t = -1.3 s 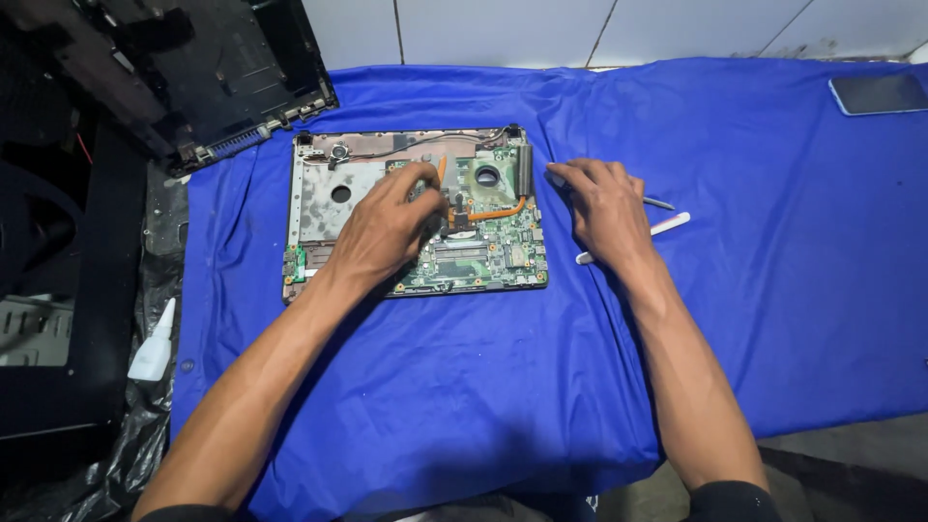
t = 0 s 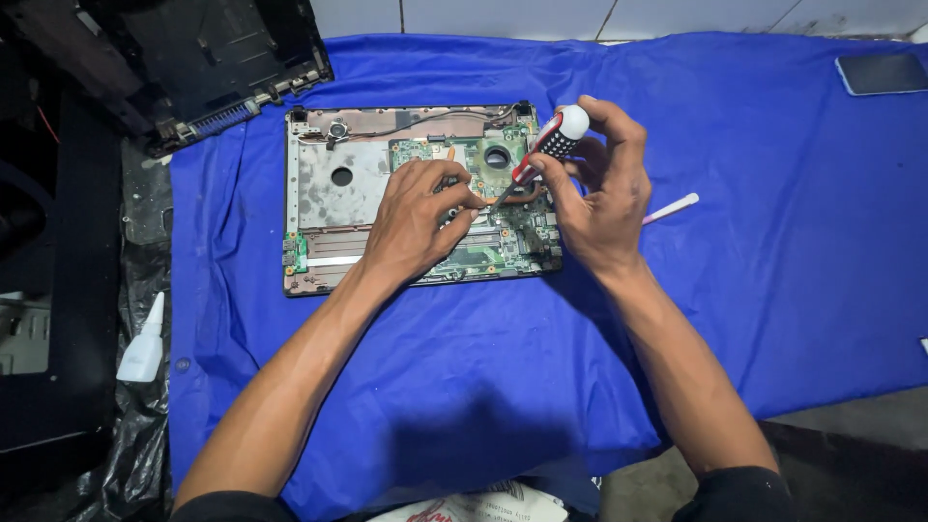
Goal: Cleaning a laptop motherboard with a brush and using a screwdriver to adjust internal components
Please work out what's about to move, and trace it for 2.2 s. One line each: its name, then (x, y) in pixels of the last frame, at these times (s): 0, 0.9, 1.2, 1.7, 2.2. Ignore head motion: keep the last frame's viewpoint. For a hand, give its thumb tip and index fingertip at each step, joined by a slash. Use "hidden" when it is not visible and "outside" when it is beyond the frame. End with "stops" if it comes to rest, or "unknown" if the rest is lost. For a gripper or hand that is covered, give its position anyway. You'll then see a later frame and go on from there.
red and black screwdriver with white cap: (545, 148) (520, 151) (518, 153) (529, 154) (590, 128)
left hand: (473, 214)/(471, 210) (472, 214)/(474, 207) (473, 214)/(474, 206) (474, 213)/(476, 205) (478, 219)/(483, 189)
right hand: (538, 154)/(593, 103) (535, 141)/(535, 100) (532, 143)/(525, 105) (522, 158)/(535, 111) (591, 150)/(572, 114)

